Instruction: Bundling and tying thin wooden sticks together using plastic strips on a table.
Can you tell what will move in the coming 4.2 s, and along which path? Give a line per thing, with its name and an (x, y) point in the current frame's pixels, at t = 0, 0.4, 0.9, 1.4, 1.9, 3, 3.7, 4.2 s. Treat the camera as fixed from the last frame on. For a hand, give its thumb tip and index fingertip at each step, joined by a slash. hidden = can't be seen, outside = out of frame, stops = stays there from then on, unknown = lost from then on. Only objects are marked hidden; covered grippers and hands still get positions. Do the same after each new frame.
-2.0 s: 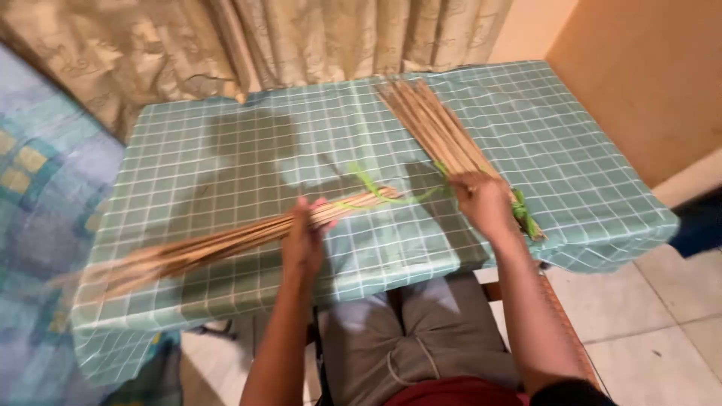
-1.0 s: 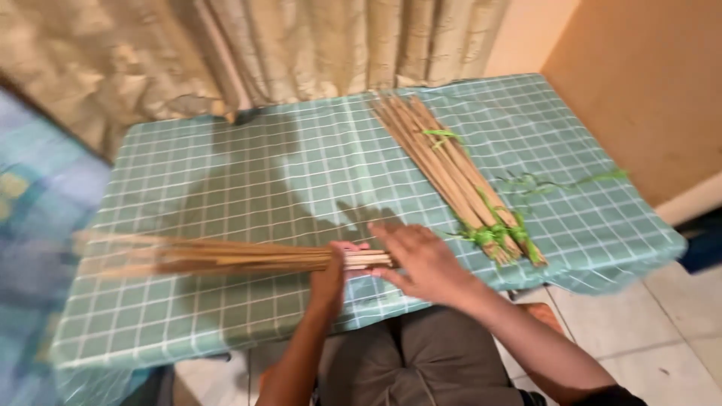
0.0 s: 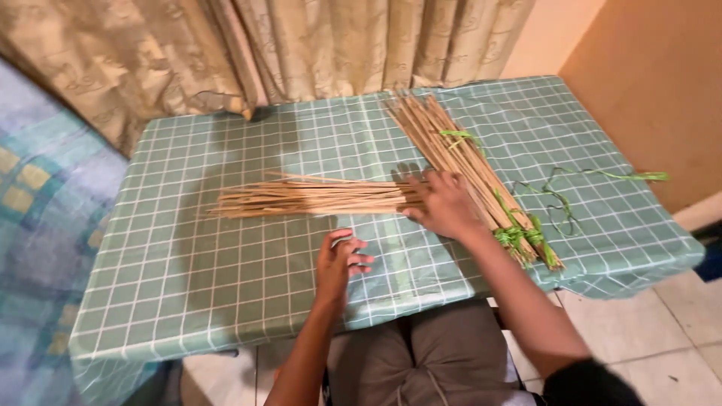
bundle of thin wooden sticks: (316, 198) (331, 200) stops
bundle of thin wooden sticks: (442, 161) (450, 165) (441, 138) (327, 169) (287, 265) (248, 262) (232, 249) (315, 176)
green plastic strip: (504, 238) hidden hidden hidden (409, 215) (570, 168) (531, 190) (531, 190)
left hand: (353, 241)/(351, 233) (356, 242)/(357, 240) (361, 243)/(361, 241) (425, 185)/(418, 181) (386, 231)/(383, 226) (322, 227)/(334, 239) (350, 218)/(359, 243) (362, 228)/(369, 228)
right hand: (406, 213)/(410, 182) (479, 226)/(502, 219) (483, 211)/(503, 205) (440, 221)/(438, 200) (422, 235)/(419, 226) (579, 174)/(578, 172) (367, 273)/(360, 230) (411, 219)/(403, 201)

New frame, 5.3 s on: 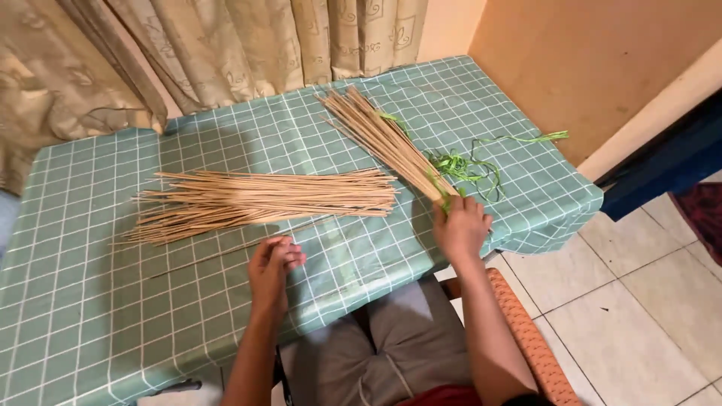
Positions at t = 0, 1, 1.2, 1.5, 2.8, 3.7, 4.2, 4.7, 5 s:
bundle of thin wooden sticks: (397, 157) (402, 119) (367, 130) (252, 212) (211, 300) (214, 284) (195, 295) (174, 305) (189, 303)
green plastic strip: (443, 197) (441, 189) (423, 202) (360, 240) (336, 226) (341, 230) (339, 234) (316, 221) (335, 225)
left hand: (285, 244)/(289, 239) (305, 243)/(306, 241) (309, 246)/(309, 241) (305, 247)/(307, 230) (281, 236)/(287, 241) (264, 242)/(281, 246) (266, 244)/(275, 250) (241, 240)/(251, 245) (269, 241)/(280, 247)
right hand: (435, 209)/(451, 204) (442, 201)/(448, 196) (422, 205)/(430, 204) (369, 243)/(373, 241) (354, 228)/(356, 231) (352, 239)/(350, 242) (349, 247)/(349, 250) (322, 266)/(332, 253) (328, 239)/(341, 239)

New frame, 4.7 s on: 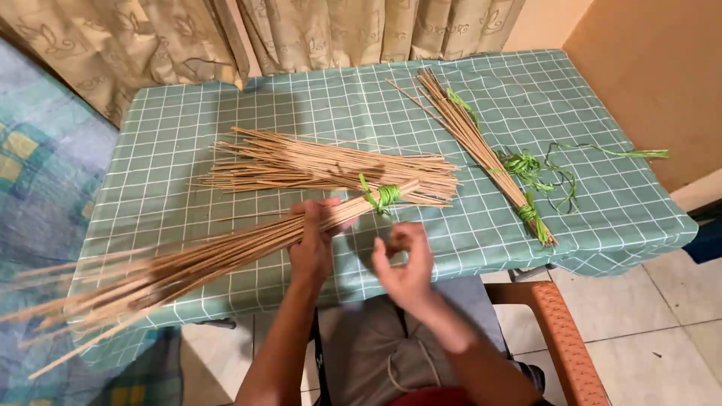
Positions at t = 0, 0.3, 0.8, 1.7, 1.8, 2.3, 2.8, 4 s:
bundle of thin wooden sticks: (243, 248) (255, 249) (254, 235) (251, 237) (247, 237) (227, 220) (219, 232) (253, 217)
green plastic strip: (385, 196) (405, 203) (411, 216) (435, 218) (433, 217) (433, 229) (405, 211) (522, 121)
left hand: (308, 202)/(315, 208) (333, 207)/(341, 216) (321, 204)/(329, 214) (333, 212)/(343, 223) (331, 212)/(339, 222) (311, 203)/(317, 218) (311, 203)/(315, 216) (323, 208)/(322, 211)
right hand: (379, 242)/(392, 231) (389, 217)/(402, 220) (418, 217)/(433, 202) (457, 198)/(457, 200) (456, 195)/(458, 197) (471, 217)/(462, 215) (471, 208)/(472, 171) (508, 152)/(547, 98)

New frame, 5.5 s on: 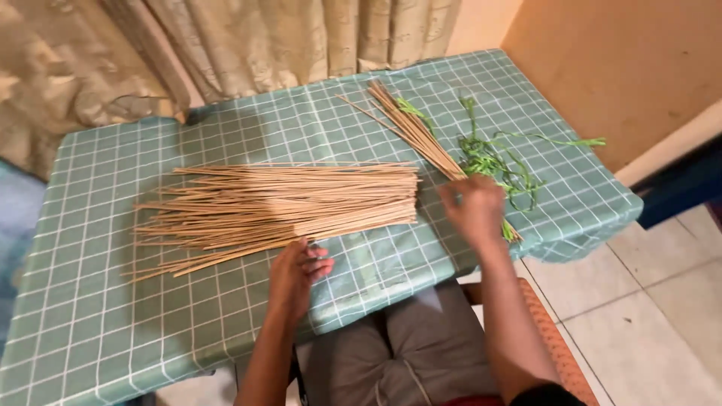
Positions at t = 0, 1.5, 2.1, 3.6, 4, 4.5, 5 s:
slim bundle of thin wooden sticks: (438, 158) (238, 278) (247, 288) (241, 268) (227, 274) (239, 291) (213, 289)
green plastic strip: (505, 229) (336, 245) (340, 233) (348, 255) (341, 244) (363, 244) (455, 188)
left hand: (305, 240)/(310, 253) (289, 231)/(310, 237) (281, 239)/(304, 243) (285, 238)/(292, 244) (248, 246)/(274, 240) (299, 241)/(302, 252) (242, 249)/(252, 253)
right hand: (439, 193)/(445, 191) (348, 244)/(347, 230) (354, 234)/(362, 228) (345, 272)/(341, 273) (365, 275)/(364, 263) (363, 248)/(373, 230) (472, 183)/(470, 177)

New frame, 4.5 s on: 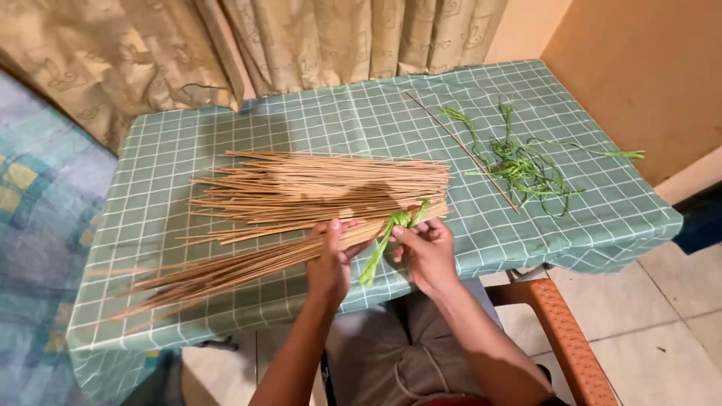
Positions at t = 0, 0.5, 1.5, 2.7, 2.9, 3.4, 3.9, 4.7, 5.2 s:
slim bundle of thin wooden sticks: (282, 256) (258, 252) (278, 216) hidden hidden hidden hidden hidden hidden
green plastic strip: (516, 169) (516, 169) (516, 169) (516, 169) (516, 169) (485, 222) (465, 226) (455, 214) (488, 144)
green plastic strip: (395, 228) (488, 183) (515, 130) stops
single thin wooden stick: (464, 149) (464, 149) (464, 149) (464, 149) (478, 145) (436, 136) hidden hidden hidden
left hand: (337, 219)/(338, 230) (287, 220)/(295, 226) (347, 194)/(355, 206) (337, 224)/(338, 222) (338, 226)/(338, 225) (346, 232)/(345, 227) (347, 224)/(350, 220) stops
right hand: (396, 231)/(406, 216) (505, 180)/(503, 174) (365, 224)/(365, 208) (519, 206)/(510, 210) (531, 207)/(525, 204) (501, 194)/(503, 183) (408, 193)/(405, 190) (452, 232)/(464, 194) (505, 146)/(503, 119)

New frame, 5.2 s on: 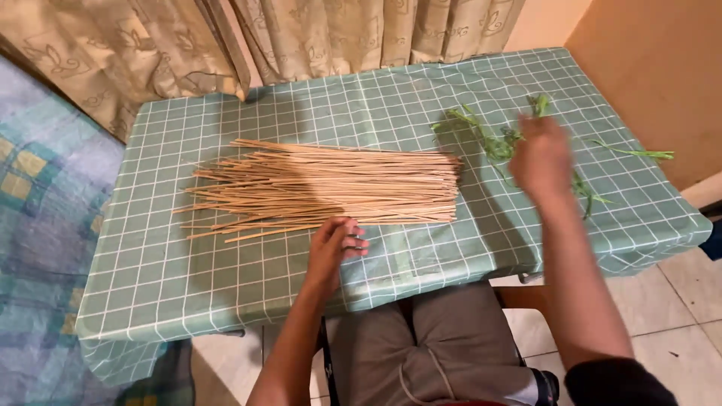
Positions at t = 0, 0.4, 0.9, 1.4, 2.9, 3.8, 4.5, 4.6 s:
small bunch of thin wooden sticks: hidden hidden (356, 153) (310, 232) (299, 245) (294, 240) (291, 245) (284, 247)
left hand: (350, 225)/(354, 222) (351, 226)/(352, 223) (364, 210)/(372, 211) (322, 201)/(346, 218) (345, 211)/(372, 230) (346, 207)/(368, 203) (338, 209)/(358, 224) (338, 208)/(357, 225)
right hand: (523, 146)/(522, 117) (411, 191)/(409, 186) (454, 185)/(439, 165) (433, 205)/(432, 194) (439, 210)/(435, 191) (442, 220)/(430, 223) (432, 225)/(438, 193) (425, 238)/(421, 202)

